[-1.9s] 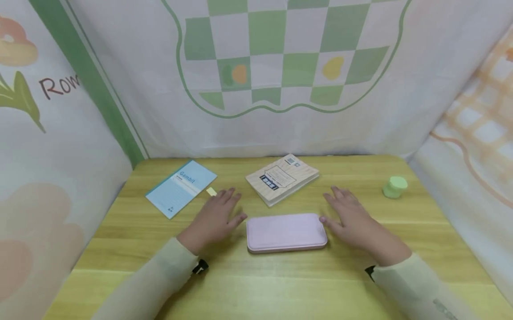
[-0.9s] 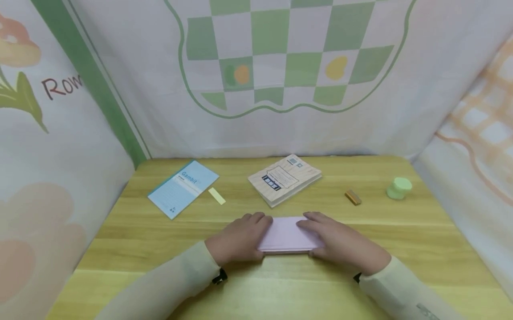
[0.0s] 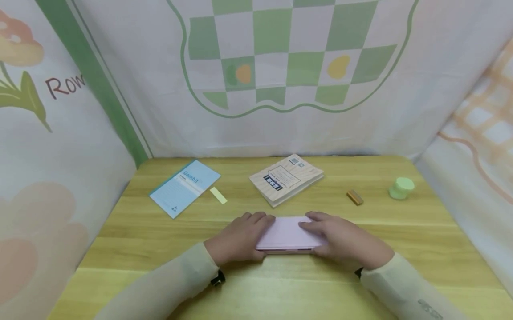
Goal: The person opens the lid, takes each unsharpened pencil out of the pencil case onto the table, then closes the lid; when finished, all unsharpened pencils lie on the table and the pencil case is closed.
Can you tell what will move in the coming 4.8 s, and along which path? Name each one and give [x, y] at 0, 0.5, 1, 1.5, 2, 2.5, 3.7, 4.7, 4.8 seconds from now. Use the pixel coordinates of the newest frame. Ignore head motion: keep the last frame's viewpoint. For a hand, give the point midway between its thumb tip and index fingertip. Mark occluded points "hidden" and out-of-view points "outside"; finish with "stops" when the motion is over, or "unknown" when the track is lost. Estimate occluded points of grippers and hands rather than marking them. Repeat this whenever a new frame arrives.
pink pencil case: [289, 235] [290, 234] [289, 224] stops
left hand: [281, 235] [273, 226] [271, 224] [274, 235] stops
right hand: [317, 237] [320, 225] [324, 185] [323, 181] [333, 183] [322, 230] [317, 236] stops

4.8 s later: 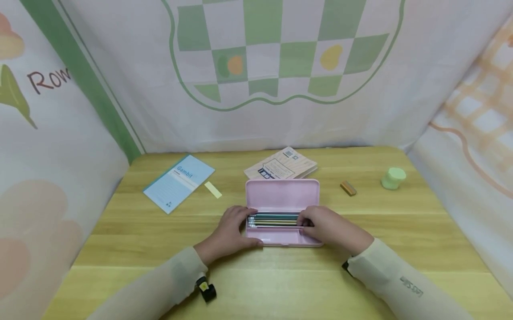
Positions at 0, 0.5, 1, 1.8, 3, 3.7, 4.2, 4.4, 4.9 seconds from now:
red striped pencil: [282, 226] [282, 226] [290, 217] [351, 213] [369, 227] stops
right hand: [311, 229] [310, 229] [318, 223] [371, 222] [388, 229] [313, 220] [306, 226] [305, 227] [303, 229]

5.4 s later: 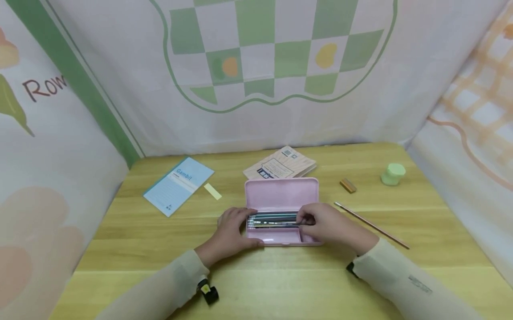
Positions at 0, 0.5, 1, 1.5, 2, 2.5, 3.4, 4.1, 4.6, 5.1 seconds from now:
dark striped pencil: [289, 223] [353, 212] [381, 211] [374, 215] [375, 221] stops
right hand: [312, 226] [373, 218] [399, 217] [391, 219] [383, 218] [312, 224] [302, 229] stops

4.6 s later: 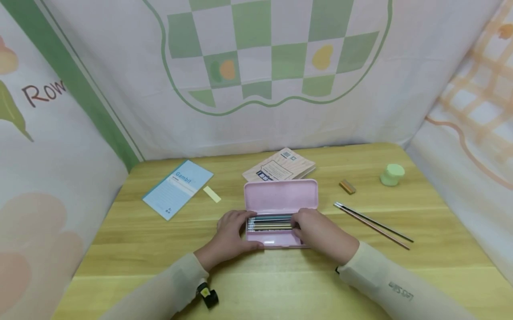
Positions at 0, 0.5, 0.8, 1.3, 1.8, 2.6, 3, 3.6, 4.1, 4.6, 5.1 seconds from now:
dark striped pencil: hidden hidden hidden hidden [281, 220] [283, 223] [284, 221] [357, 200] [377, 209] [375, 219] [376, 219]
right hand: [304, 230] [305, 228] [305, 227] [305, 227] [304, 228] [303, 226] [305, 223] [381, 207] [398, 213] [386, 214] [312, 221]

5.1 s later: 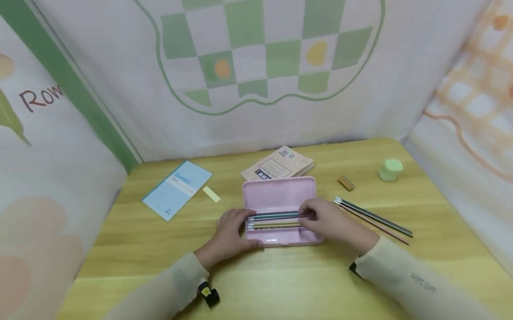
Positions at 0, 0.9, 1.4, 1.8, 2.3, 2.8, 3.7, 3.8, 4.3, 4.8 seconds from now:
yellow striped pencil: [281, 227] [281, 226] [281, 225] [304, 212] [364, 199] [372, 205] [372, 211] stops
right hand: [311, 219] [302, 226] [303, 227] [329, 217] [383, 203] [389, 209] [316, 217] [309, 218] [301, 222] [301, 226]

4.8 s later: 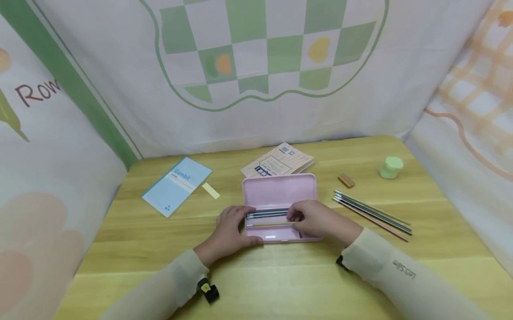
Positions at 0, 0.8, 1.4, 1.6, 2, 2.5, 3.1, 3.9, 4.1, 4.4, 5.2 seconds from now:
pale yellow pencil: [281, 224] [305, 208] [369, 197] [373, 201] [373, 207] [374, 207] [375, 207] [375, 207] [375, 207] [375, 207] hidden
black and silver striped pencil: hidden [281, 224] [281, 224] [281, 224] [281, 224] [281, 224] [281, 224] [281, 225] [281, 225] [281, 224] [316, 205]
right hand: [301, 223] [329, 210] [393, 203] [395, 206] [390, 211] [353, 212] [304, 221] [301, 224] [300, 224] [300, 223] [340, 208]

